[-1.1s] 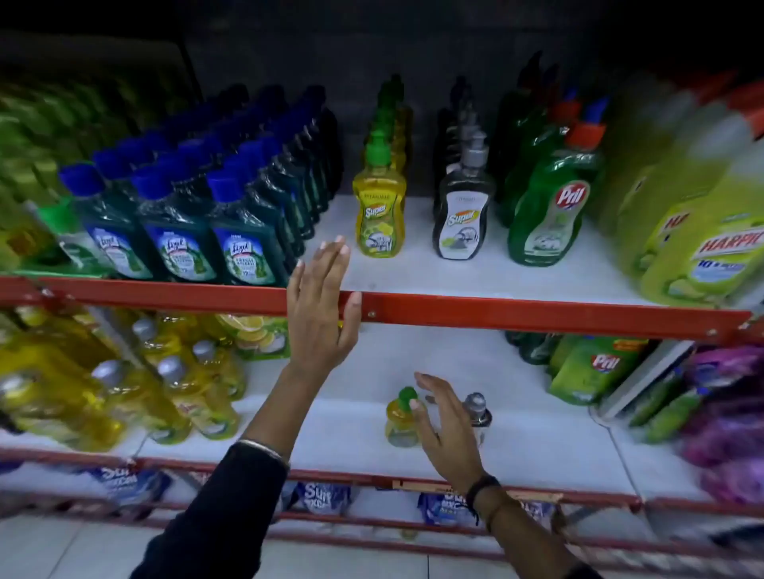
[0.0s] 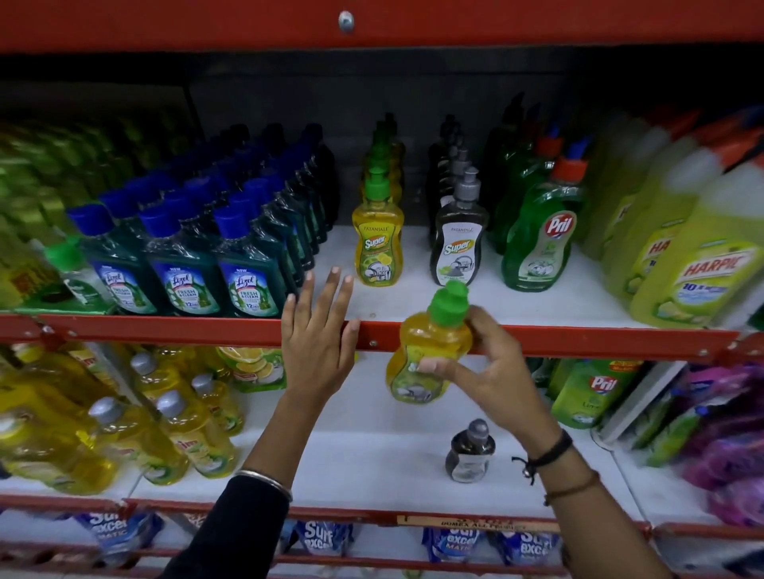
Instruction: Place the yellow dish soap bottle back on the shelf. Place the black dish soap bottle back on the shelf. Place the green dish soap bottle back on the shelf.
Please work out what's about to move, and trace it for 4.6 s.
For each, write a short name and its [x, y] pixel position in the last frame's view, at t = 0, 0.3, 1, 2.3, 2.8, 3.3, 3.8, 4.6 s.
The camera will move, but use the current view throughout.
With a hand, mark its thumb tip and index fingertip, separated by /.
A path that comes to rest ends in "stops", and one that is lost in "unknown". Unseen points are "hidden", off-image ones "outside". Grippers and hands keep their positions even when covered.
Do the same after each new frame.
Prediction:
yellow dish soap bottle with green cap: [427, 349] [419, 256] [385, 257] stops
black dish soap bottle with grey cap: [470, 454] [470, 454] [470, 454] [482, 365] [474, 264] stops
left hand: [352, 311]/[344, 275] [350, 311]/[345, 273] [351, 311]/[341, 269] [348, 310]/[344, 274] [348, 310]/[343, 273] [389, 304]/[384, 264] [426, 270]/[409, 223] [425, 270]/[409, 223]
right hand: [420, 361]/[431, 314] [406, 260]/[429, 221] [407, 275]/[435, 235] [472, 378]/[488, 340] [459, 268]/[481, 232] [487, 275]/[502, 247] outside outside

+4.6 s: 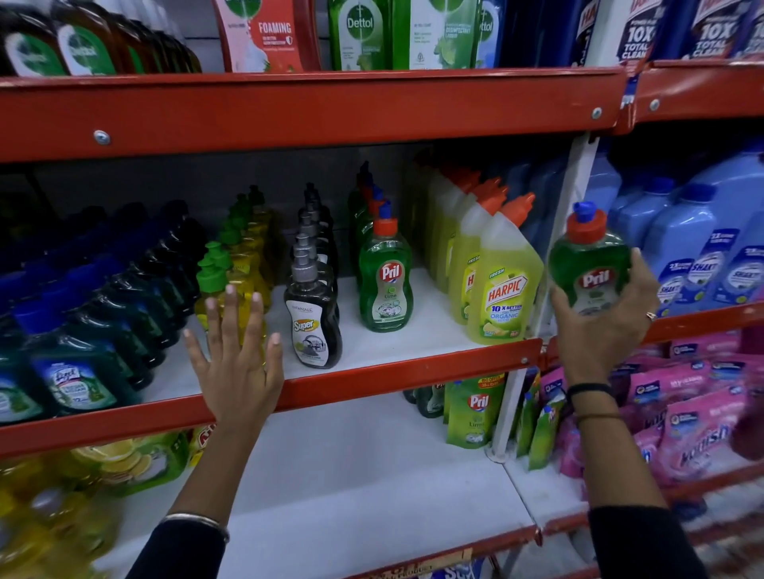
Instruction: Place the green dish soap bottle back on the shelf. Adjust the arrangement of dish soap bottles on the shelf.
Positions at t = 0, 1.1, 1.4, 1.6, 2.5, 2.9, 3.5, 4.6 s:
yellow dish soap bottle with green cap: [221, 313] [221, 313] [221, 313] [221, 313] [221, 313] [221, 313] [221, 313] [201, 334]
black dish soap bottle with grey cap: [312, 318] [312, 318] [312, 318] [312, 318] [312, 318] [309, 319] [304, 319] [287, 320]
green Pril dish soap bottle: [590, 271] [386, 300] stops
left hand: [268, 331]/[244, 289] [283, 340]/[266, 304] [380, 327]/[367, 292] [372, 306]/[362, 277] [317, 328]/[328, 300] [270, 307]/[278, 281] [257, 317]/[274, 286] [124, 335]/[171, 297]
right hand: [555, 281]/[635, 252] [395, 288]/[427, 281] [456, 294]/[427, 287] [459, 287]/[422, 287] [421, 332]/[406, 317] [344, 315]/[334, 288] [351, 304]/[327, 281] [234, 321]/[241, 309]

